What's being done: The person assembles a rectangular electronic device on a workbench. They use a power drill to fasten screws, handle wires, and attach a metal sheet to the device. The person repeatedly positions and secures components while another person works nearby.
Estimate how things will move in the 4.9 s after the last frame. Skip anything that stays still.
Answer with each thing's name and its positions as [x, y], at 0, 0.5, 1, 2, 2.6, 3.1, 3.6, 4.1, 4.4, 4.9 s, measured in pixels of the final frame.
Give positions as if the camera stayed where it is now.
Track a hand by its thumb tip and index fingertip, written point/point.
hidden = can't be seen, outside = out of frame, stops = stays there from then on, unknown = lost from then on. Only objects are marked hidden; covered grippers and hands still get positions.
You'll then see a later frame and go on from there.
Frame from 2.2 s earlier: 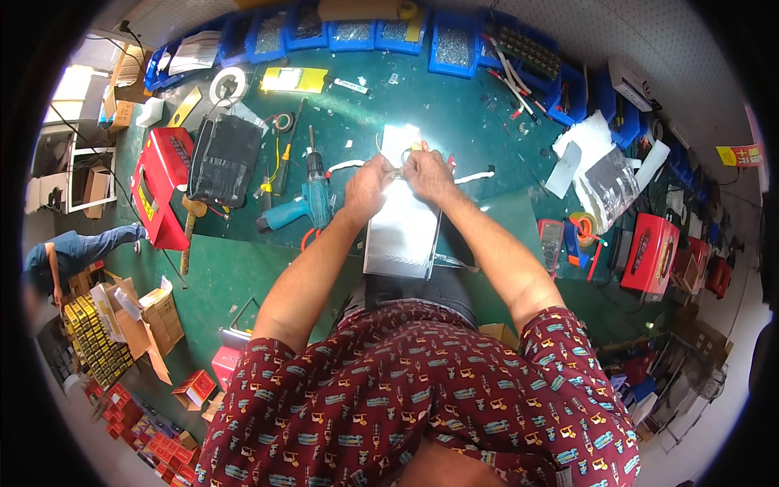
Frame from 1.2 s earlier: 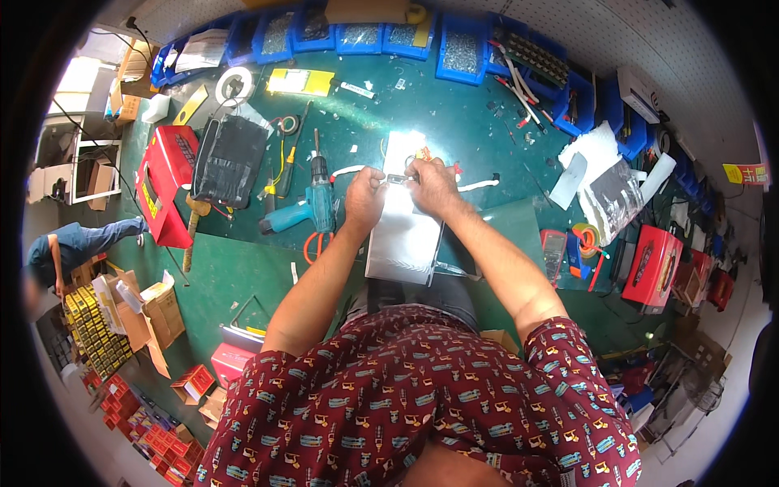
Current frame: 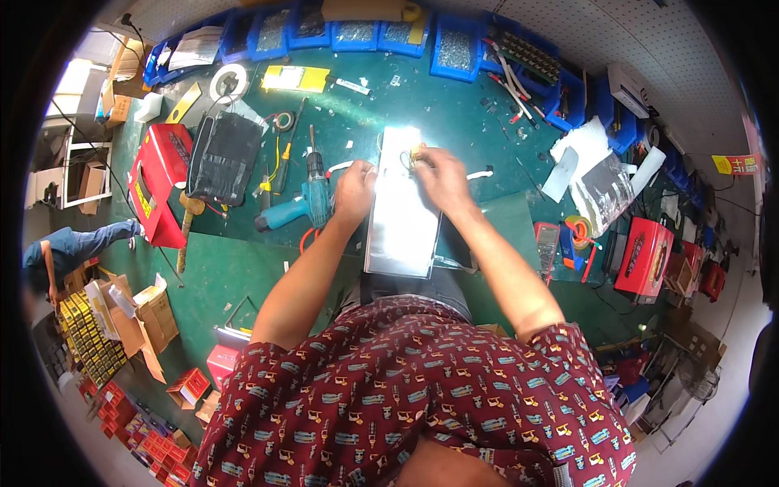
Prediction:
left hand: [374, 170]/[369, 172] [379, 223]/[364, 205] [373, 220]/[370, 207] [381, 218]/[390, 212] [394, 245]/[395, 232] [390, 238]/[389, 235] [394, 240]/[396, 233] stops
right hand: [420, 166]/[421, 158] [415, 232]/[432, 219] [427, 242]/[427, 229] [444, 230]/[444, 232] stops

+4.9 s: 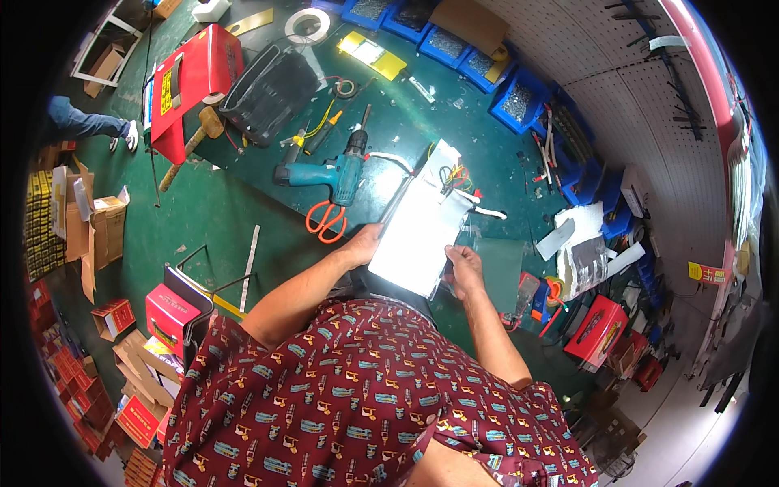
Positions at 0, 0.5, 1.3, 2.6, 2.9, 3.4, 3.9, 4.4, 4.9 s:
thin dark green sheet: [500, 273] [500, 273] [500, 273] [500, 273] [500, 273] [500, 273] [500, 273] [500, 273] [524, 277]
left hand: [397, 242]/[401, 236] [379, 222]/[379, 234] [411, 219]/[395, 193] [383, 232]/[369, 203] [380, 244]/[369, 216] [353, 146]/[355, 143] [406, 237]/[412, 229] [403, 248]/[411, 234] [400, 242]/[406, 230]
right hand: [447, 246]/[447, 249] [443, 245]/[442, 253] [440, 245]/[442, 238] [418, 257]/[424, 247] [414, 263]/[417, 252] [423, 271]/[424, 259] [419, 277]/[420, 275] [438, 288]/[437, 287] [497, 267]/[521, 256]

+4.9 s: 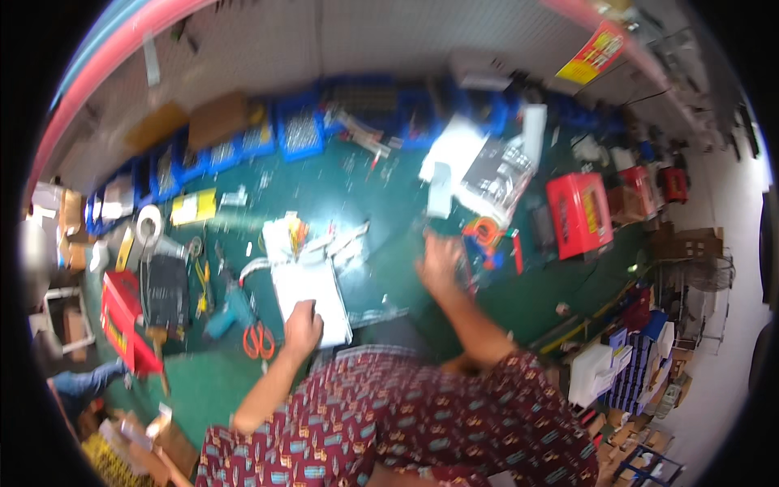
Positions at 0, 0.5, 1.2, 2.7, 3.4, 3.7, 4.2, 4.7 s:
thin dark green sheet: [436, 253] [438, 238] [322, 332] [266, 337] [270, 336] [264, 339] [313, 356] hidden
left hand: [316, 315]/[314, 302] [318, 319]/[314, 306] [298, 344]/[287, 324] [280, 354]/[281, 347] [278, 349]/[286, 336] [273, 351]/[277, 343] [298, 368]/[298, 359] [307, 302]/[309, 295]
right hand: [418, 261]/[429, 234] [461, 230]/[459, 228] [355, 316]/[356, 306] [361, 316]/[360, 309] [361, 314]/[360, 310] [354, 303]/[354, 304] [358, 292]/[355, 296] [357, 299]/[357, 303]

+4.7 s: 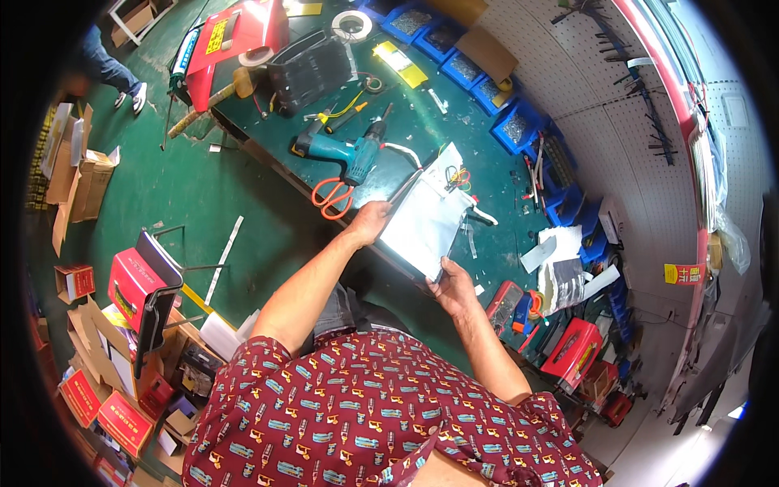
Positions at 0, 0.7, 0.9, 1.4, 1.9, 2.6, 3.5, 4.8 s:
left hand: [398, 218]/[400, 215] [384, 217]/[387, 216] [376, 217]/[379, 212] [376, 231]/[367, 206] [357, 254]/[362, 223] [362, 253]/[366, 227] [358, 251]/[367, 202] [387, 257]/[388, 223]
right hand: [445, 256]/[440, 259] [434, 260]/[430, 261] [428, 261]/[426, 261] [411, 271]/[415, 265] [398, 275]/[404, 265] [393, 278]/[422, 266] [430, 270]/[430, 262] [538, 164]/[550, 156]

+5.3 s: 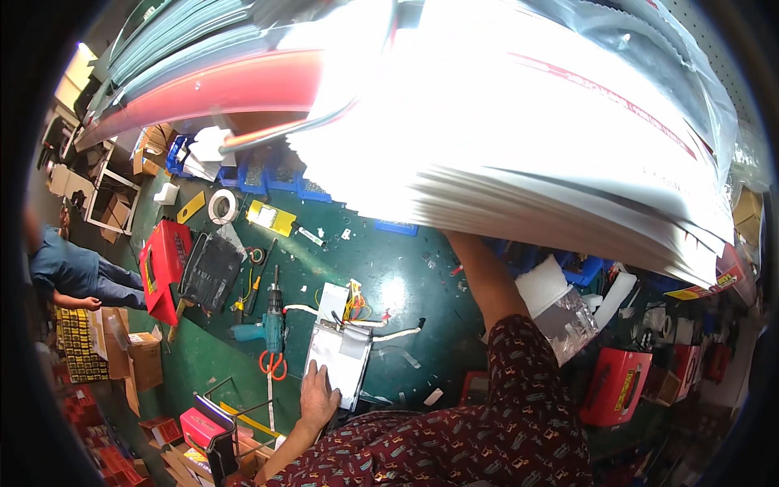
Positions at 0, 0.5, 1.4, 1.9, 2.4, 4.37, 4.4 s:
left hand: [337, 394]/[323, 368] [338, 393]/[323, 367] [338, 391]/[325, 366] [350, 365]/[355, 364] [330, 374]/[332, 366] [339, 319]/[332, 314] [340, 319]/[332, 314]
right hand: [435, 203]/[443, 185] [432, 193]/[436, 180] [442, 205]/[445, 215] [359, 368]/[359, 366] [339, 373]/[341, 369] [344, 318]/[350, 317] [344, 318]/[350, 317]

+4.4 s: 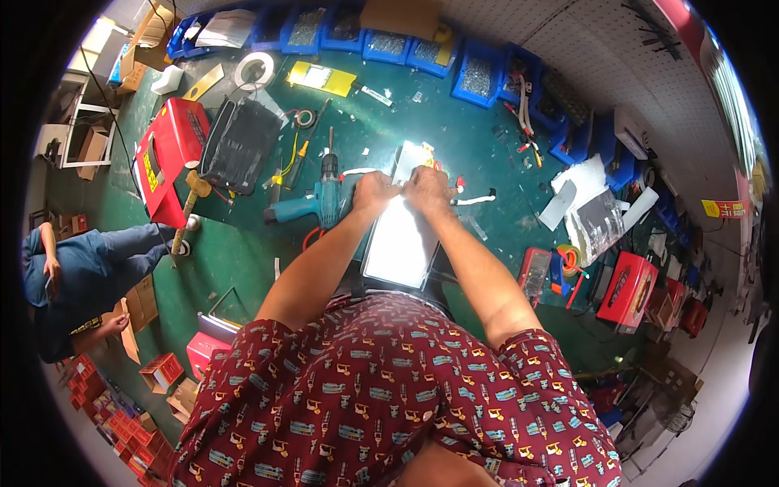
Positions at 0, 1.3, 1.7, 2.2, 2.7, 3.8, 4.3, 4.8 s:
left hand: [398, 189]/[386, 185] [402, 191]/[386, 185] [404, 192]/[384, 185] [392, 192]/[393, 182] [400, 189]/[399, 179] [393, 189]/[396, 182] [389, 192]/[394, 181] [302, 229]/[306, 202]
right hand: [409, 186]/[413, 186] [412, 188]/[416, 186] [414, 188]/[415, 188] [414, 191]/[414, 183] [410, 197]/[412, 184] [407, 193]/[407, 187] [407, 192]/[407, 183] [428, 190]/[429, 180]

